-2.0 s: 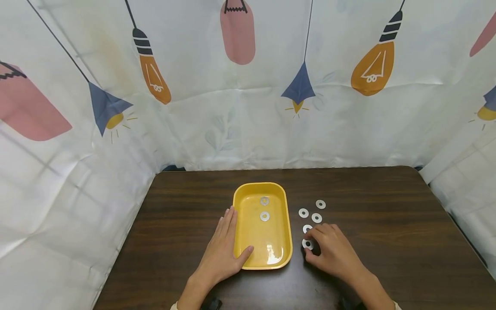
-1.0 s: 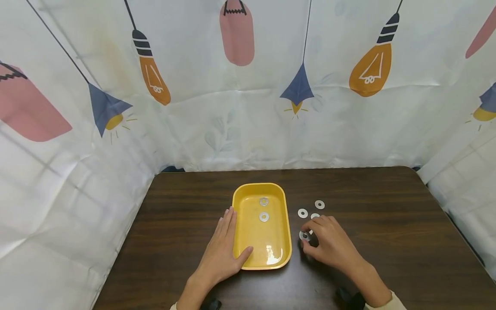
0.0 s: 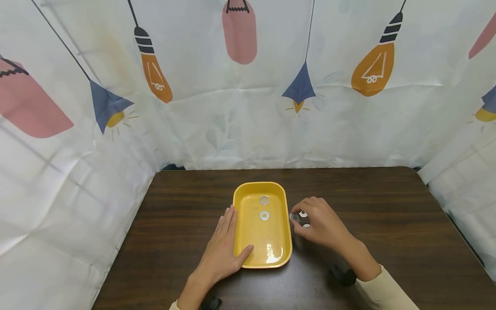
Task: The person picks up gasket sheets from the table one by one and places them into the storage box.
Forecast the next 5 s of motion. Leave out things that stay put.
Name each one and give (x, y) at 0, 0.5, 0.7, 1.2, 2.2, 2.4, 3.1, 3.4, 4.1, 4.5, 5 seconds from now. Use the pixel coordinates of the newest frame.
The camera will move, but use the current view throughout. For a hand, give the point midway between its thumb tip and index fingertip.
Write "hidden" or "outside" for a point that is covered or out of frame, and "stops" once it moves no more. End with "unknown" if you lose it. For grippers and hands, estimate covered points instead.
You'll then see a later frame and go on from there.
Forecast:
silver metal washer: (295, 217) (288, 211) (284, 207) (279, 200) (269, 196) (268, 197) (272, 196) (271, 196) (272, 207) stops
right hand: (288, 221) (279, 215) (276, 211) (271, 204) (260, 200) (259, 200) (264, 201) (263, 200) (264, 198) (278, 202) (290, 210)

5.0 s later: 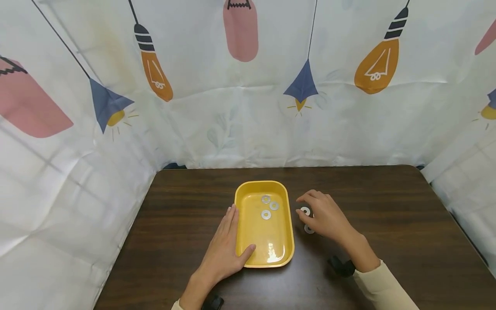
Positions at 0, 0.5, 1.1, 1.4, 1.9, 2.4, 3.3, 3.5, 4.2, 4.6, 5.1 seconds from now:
right hand: (292, 210) (301, 220) (312, 231) (313, 232) (316, 235) (318, 235) (320, 236) (319, 236) stops

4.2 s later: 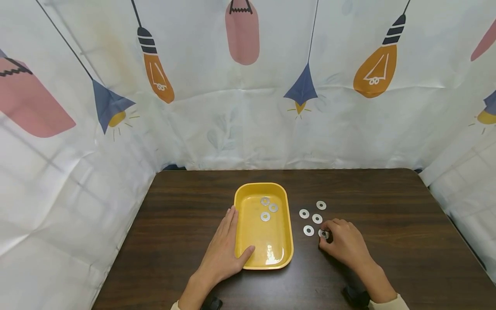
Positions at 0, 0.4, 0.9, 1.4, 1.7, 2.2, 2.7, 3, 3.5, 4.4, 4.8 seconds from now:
silver metal washer: (323, 233) (323, 233) (322, 232) (319, 231) (319, 229) (316, 227) (314, 224) (311, 220) (301, 215) (286, 205) (277, 202)
right hand: (318, 237) (317, 237) (316, 235) (314, 234) (313, 232) (310, 230) (308, 227) (305, 225) (296, 219) (278, 208) (270, 206)

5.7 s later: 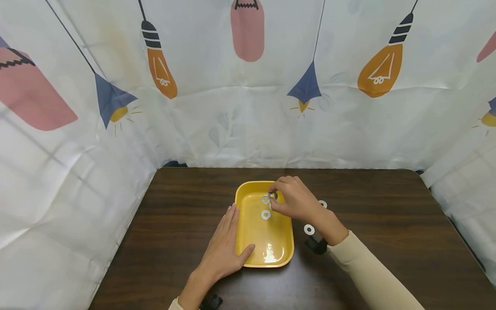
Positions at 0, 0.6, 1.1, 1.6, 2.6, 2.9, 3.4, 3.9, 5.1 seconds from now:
silver metal washer: (273, 195) (265, 197) (258, 198) (254, 207) stops
right hand: (264, 199) (256, 202) (249, 202) (254, 201) (280, 208) (286, 214) (294, 221) (298, 228) (304, 234)

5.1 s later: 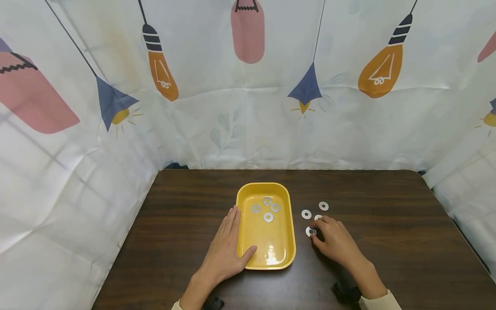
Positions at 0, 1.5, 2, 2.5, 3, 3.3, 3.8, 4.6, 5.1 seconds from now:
silver metal washer: (311, 232) (311, 232) (311, 233) (310, 233) (308, 229) (308, 227) (303, 222) (297, 219) (294, 218)
right hand: (306, 236) (307, 239) (306, 238) (305, 237) (301, 233) (301, 230) (296, 225) (290, 222) (286, 222)

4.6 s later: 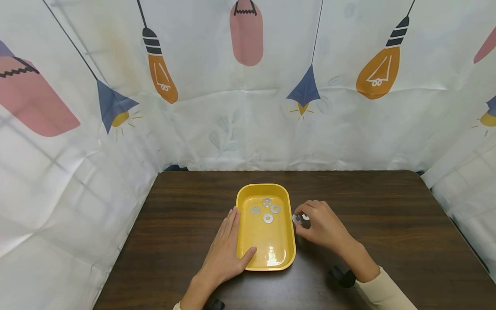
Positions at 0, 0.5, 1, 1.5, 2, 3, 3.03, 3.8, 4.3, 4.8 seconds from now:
silver metal washer: (297, 220) (294, 219) (292, 217) (287, 215) (281, 215) (271, 213) (270, 213) (266, 212) (262, 211) (261, 224)
right hand: (290, 223) (286, 223) (285, 219) (279, 219) (274, 219) (262, 217) (262, 217) (258, 215) (255, 214) (254, 211)

